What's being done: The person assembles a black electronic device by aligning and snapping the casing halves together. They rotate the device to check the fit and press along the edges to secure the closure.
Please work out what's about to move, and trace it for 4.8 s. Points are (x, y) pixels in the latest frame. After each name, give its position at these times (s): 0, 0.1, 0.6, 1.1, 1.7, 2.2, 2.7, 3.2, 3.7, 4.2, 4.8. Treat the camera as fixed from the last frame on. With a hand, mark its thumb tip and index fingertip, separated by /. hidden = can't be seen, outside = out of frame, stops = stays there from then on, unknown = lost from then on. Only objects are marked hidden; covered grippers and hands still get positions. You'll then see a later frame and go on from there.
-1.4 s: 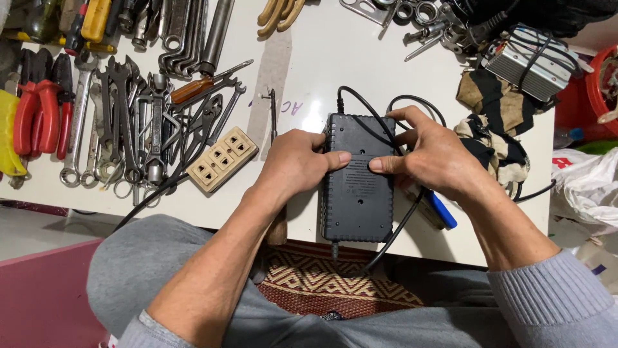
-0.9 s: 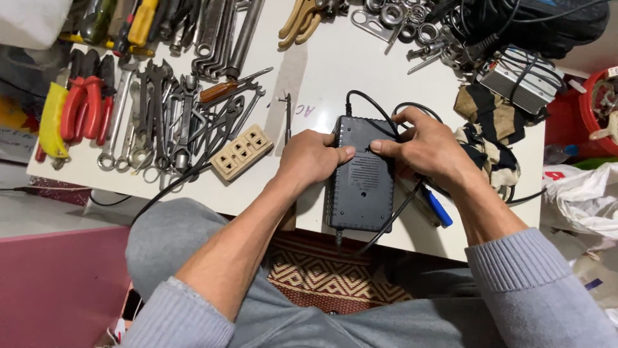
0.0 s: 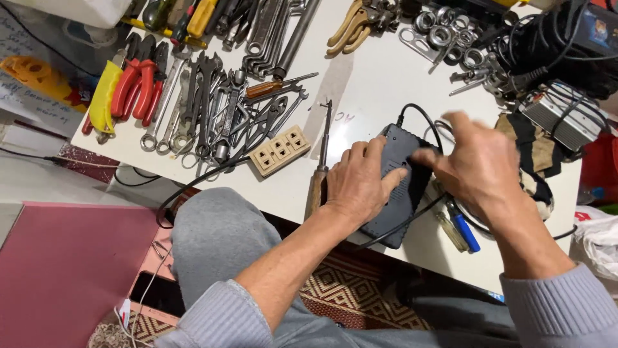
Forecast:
black power adapter with cable: (398, 186) (398, 186) (394, 197) (394, 201) (399, 189) stops
small dark screw: (323, 104) (323, 104) (323, 104) hidden hidden (410, 168) (408, 166) (412, 165) hidden hidden hidden
left hand: (406, 171)/(381, 144) (400, 174)/(382, 142) (404, 176)/(381, 147) (397, 180)/(377, 148) (400, 173)/(385, 147) stops
right hand: (412, 156)/(447, 118) (409, 132)/(430, 105) (338, 111)/(335, 109) (330, 108)/(330, 106) (411, 142)/(405, 135) (408, 174)/(413, 164) (406, 169)/(411, 160) (413, 166)/(415, 159) (414, 163)/(413, 164) stops

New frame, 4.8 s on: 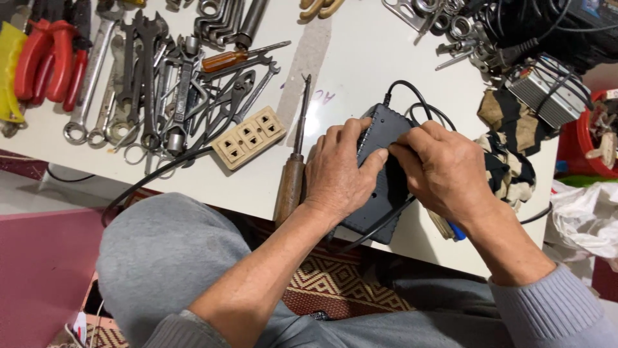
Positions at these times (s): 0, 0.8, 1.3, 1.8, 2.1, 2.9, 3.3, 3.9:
small dark screw: (304, 78) (304, 78) (304, 78) (304, 78) (304, 78) hidden hidden (386, 193)
right hand: (394, 146)/(399, 145) (397, 148)/(403, 148) (317, 94)/(318, 80) (304, 80)/(304, 80) (298, 62)/(300, 59) (332, 92)/(333, 88) (351, 51)/(349, 49) (396, 197)/(396, 189)

